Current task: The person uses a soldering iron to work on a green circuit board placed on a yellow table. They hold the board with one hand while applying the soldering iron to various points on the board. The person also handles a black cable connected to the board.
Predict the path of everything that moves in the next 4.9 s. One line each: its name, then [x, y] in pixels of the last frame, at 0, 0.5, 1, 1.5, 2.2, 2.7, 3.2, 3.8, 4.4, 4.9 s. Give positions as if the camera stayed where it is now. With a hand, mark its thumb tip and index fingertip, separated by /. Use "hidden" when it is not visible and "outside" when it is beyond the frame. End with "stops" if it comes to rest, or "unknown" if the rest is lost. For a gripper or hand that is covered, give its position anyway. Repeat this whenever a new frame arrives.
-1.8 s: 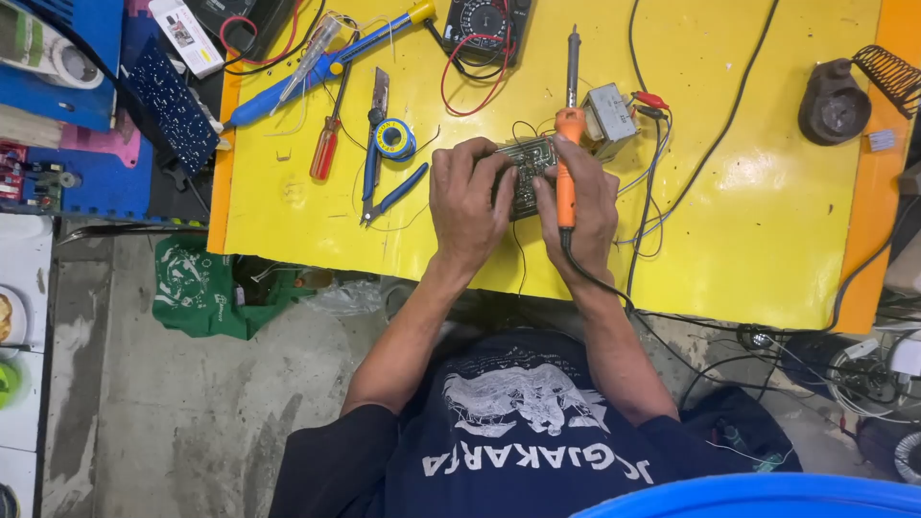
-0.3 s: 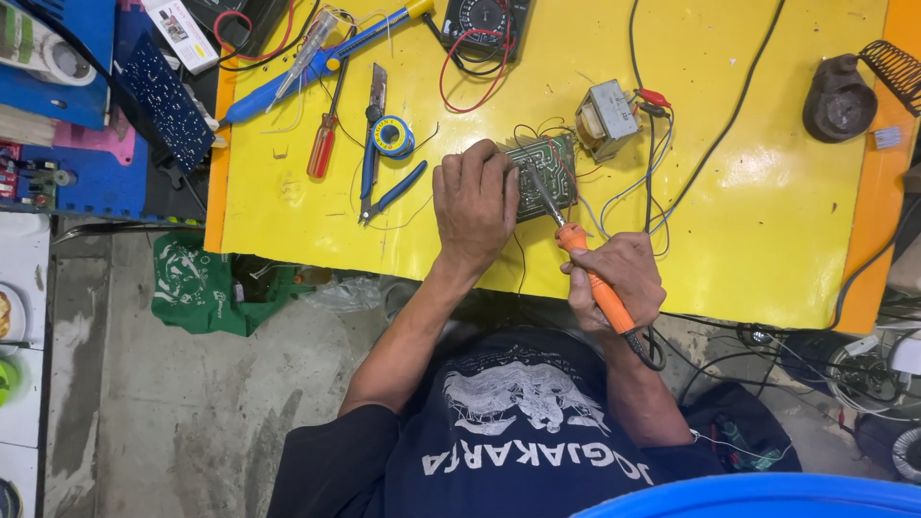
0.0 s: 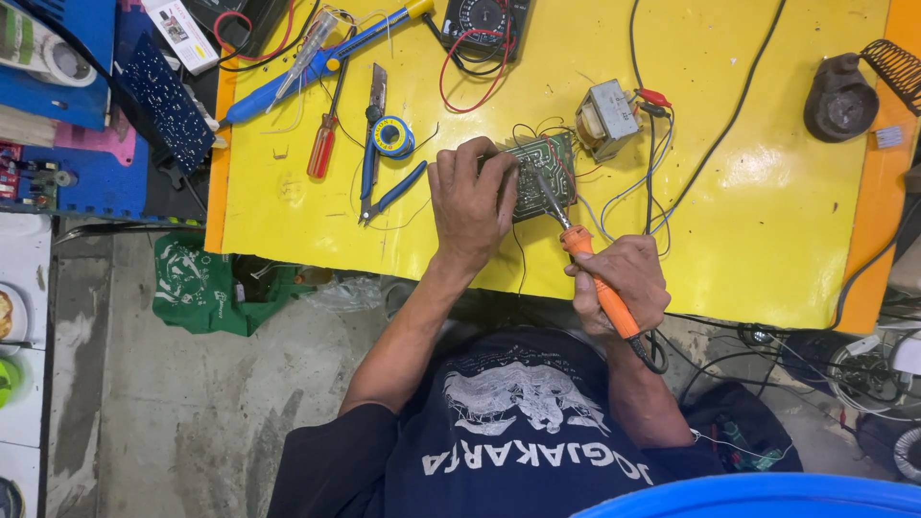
orange soldering iron: [583, 255] [578, 251] [575, 249] [574, 249] [548, 162] [542, 175] [589, 163] [587, 159] [596, 161] [590, 177]
green circuit board: [528, 178] [529, 178] [528, 178] [528, 178] [506, 173] [497, 178] [505, 178] [510, 174] [519, 175] [522, 173]
left hand: [513, 166]/[511, 164] [512, 168]/[508, 169] [512, 168]/[508, 169] [510, 167]/[506, 168] [477, 151]/[479, 151] [444, 156]/[457, 137] [445, 169]/[458, 152] [488, 168]/[484, 136] [500, 168]/[500, 166] [505, 171]/[499, 170]
right hand: [576, 273]/[576, 256] [572, 272]/[569, 253] [568, 270]/[566, 251] [566, 269]/[564, 250] [530, 196]/[536, 169] [539, 206]/[533, 183] [571, 194]/[578, 168] [571, 193]/[578, 165] [577, 196]/[588, 169] [568, 213]/[573, 189]

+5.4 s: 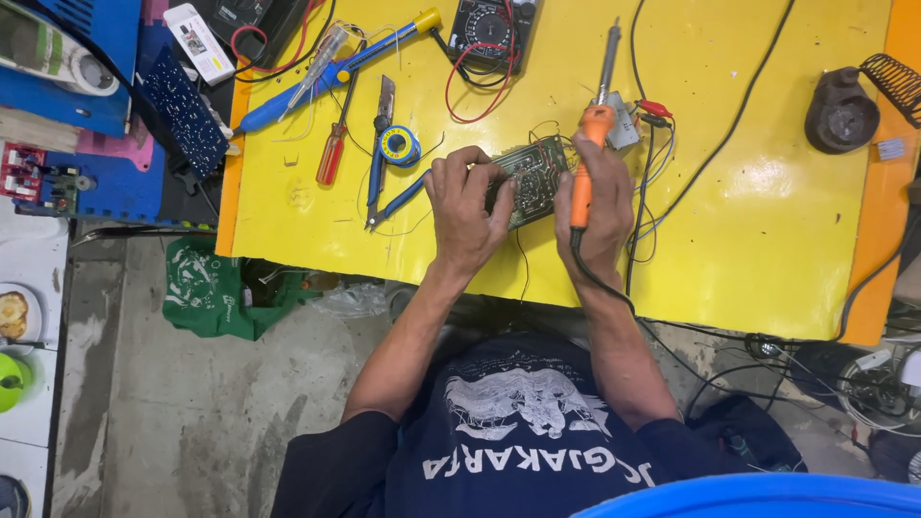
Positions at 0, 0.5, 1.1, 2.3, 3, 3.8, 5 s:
orange soldering iron: [593, 134] [635, 139] [581, 200] [597, 238] [594, 236] [593, 211] [565, 173]
green circuit board: [521, 183] [526, 185] [523, 182] [528, 186] [529, 186] [526, 185] [499, 187]
left hand: [509, 180]/[501, 181] [512, 178]/[508, 175] [512, 174]/[508, 174] [511, 174]/[506, 175] [514, 173]/[506, 177] [505, 165]/[501, 168] [461, 204]/[440, 171]
right hand: [571, 171]/[578, 135] [607, 178]/[623, 141] [562, 243]/[579, 210] [614, 254]/[609, 234] [610, 249]/[606, 229] [567, 244]/[583, 218] [528, 208]/[556, 179]

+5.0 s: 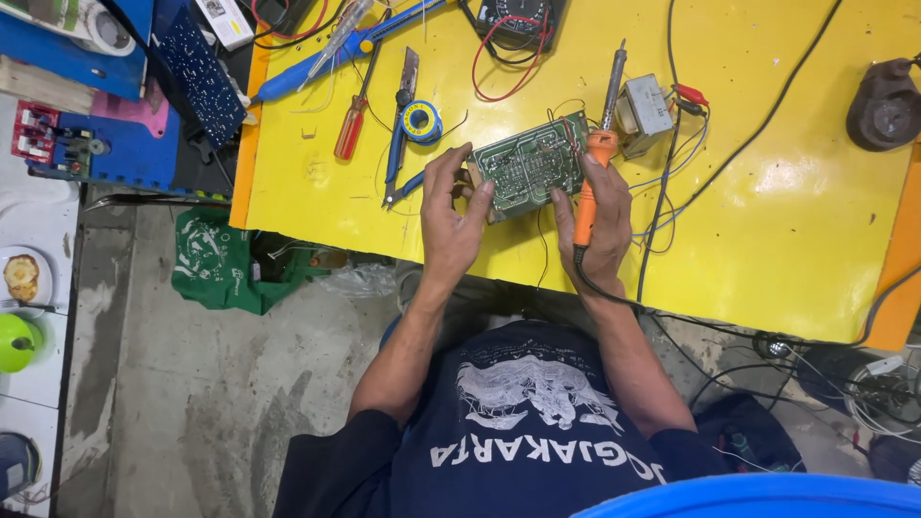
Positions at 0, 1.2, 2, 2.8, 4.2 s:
orange soldering iron: [599, 155] [569, 171] [568, 165] stops
left hand: [488, 183]/[468, 147] [479, 163]/[473, 122] [483, 164]/[466, 143] [488, 168]/[470, 140] [490, 167]/[469, 141]
right hand: [556, 190]/[589, 161] [541, 204]/[559, 178] [542, 198]/[558, 172] stops

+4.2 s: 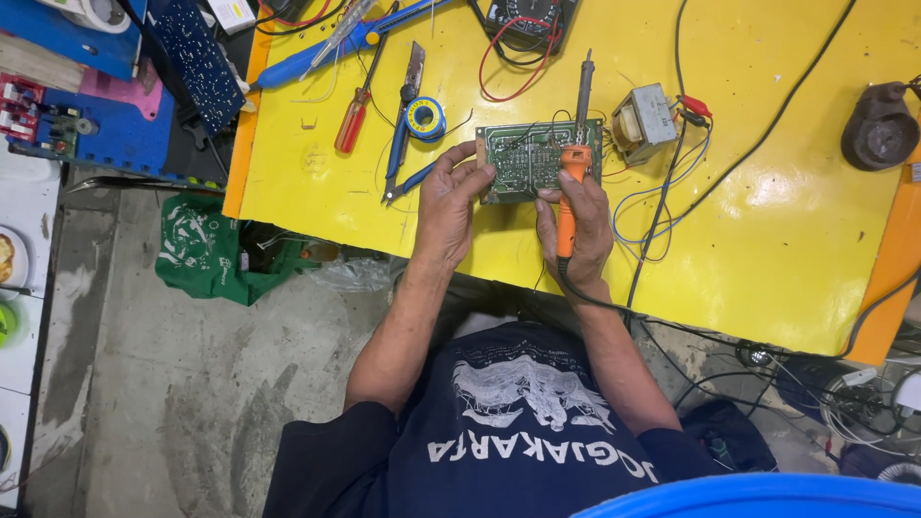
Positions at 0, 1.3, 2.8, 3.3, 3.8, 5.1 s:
orange soldering iron: [574, 170] [574, 164] [566, 157] [575, 185] [589, 227] [569, 236]
green circuit board: [538, 161] [525, 159] [508, 152] [520, 158] [527, 163] [527, 163]
blue-handled cutting pliers: [403, 171] [423, 168] [375, 157] stops
utility knife: [413, 75] [407, 69] [381, 72] stops
left hand: [497, 170]/[477, 143] [434, 149]/[421, 78] [454, 168]/[452, 172] [469, 181]/[471, 179] [476, 192]/[475, 193] [480, 195]/[476, 198]
right hand: [542, 200]/[566, 174] [541, 201]/[564, 173] [532, 190]/[547, 171] [563, 214]/[588, 175] [586, 226]/[596, 220] [563, 234]/[571, 228]

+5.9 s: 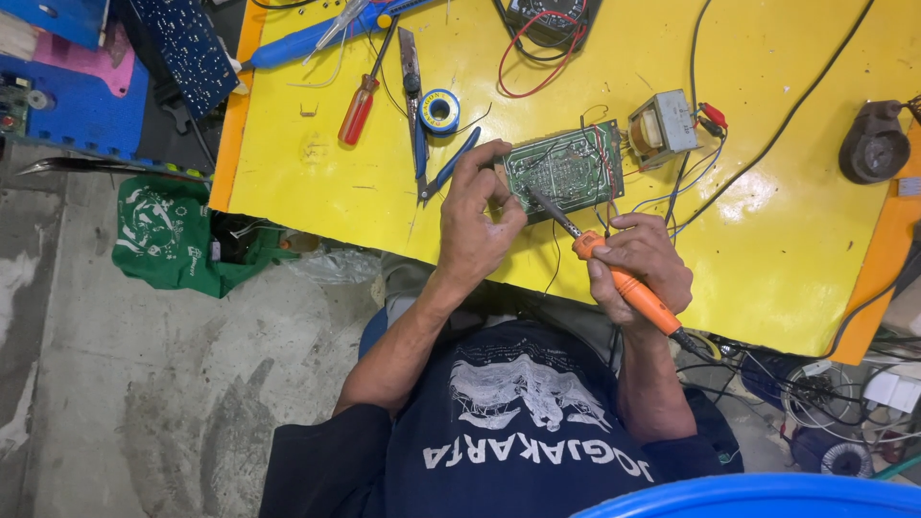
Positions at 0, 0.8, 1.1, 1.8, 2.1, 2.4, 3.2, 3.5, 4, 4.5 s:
orange soldering iron: [599, 256] [620, 256] [598, 251] [595, 264] [594, 265] [599, 266] [595, 267] [593, 265] [608, 257] [558, 209]
left hand: [512, 202]/[507, 207] [511, 205]/[504, 209] [509, 207]/[505, 210] [513, 208]/[507, 213] [514, 208]/[507, 215] [514, 209]/[509, 214] [515, 206]/[508, 213] [515, 206]/[508, 213] [514, 206]/[506, 215] [518, 225]/[514, 223]
right hand: [589, 257]/[597, 249] [609, 266]/[622, 252] [584, 261]/[601, 247] [589, 269]/[594, 261] [588, 269]/[593, 261] [593, 270]/[599, 260] [590, 271]/[594, 262] [587, 269]/[592, 260] [600, 262]/[608, 253] [533, 219]/[540, 210]

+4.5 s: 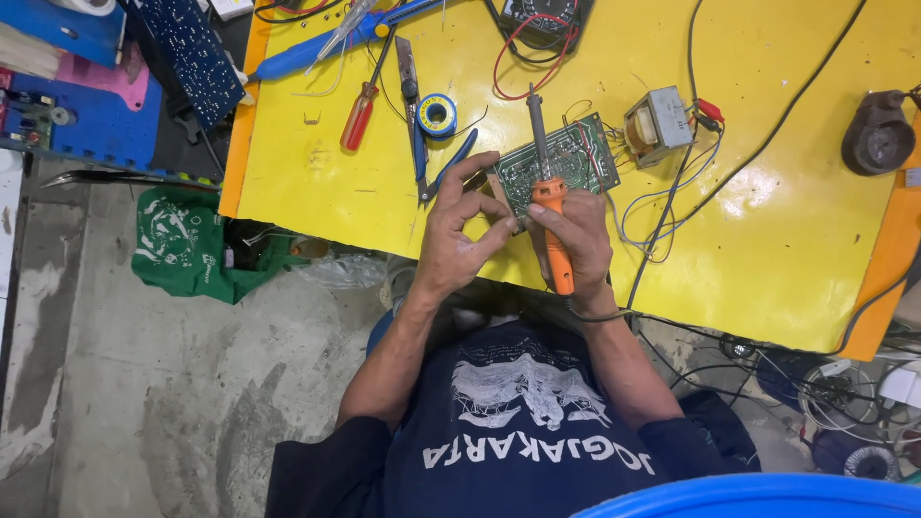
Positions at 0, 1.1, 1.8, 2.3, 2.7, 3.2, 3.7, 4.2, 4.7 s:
orange soldering iron: [550, 204] [596, 265] [599, 264] [596, 191] [590, 191] stops
left hand: [510, 222]/[507, 219] [509, 208]/[506, 208] [509, 210]/[505, 211] [505, 199]/[504, 198] [505, 191]/[506, 191] [500, 180]/[498, 182] [478, 188]/[482, 185] [503, 188]/[489, 171] [504, 189]/[487, 167]
right hand: [526, 215]/[531, 205] [589, 271]/[594, 265] [592, 269]/[596, 264] [561, 215]/[583, 194] [554, 213]/[577, 195] [550, 208]/[572, 190] stops

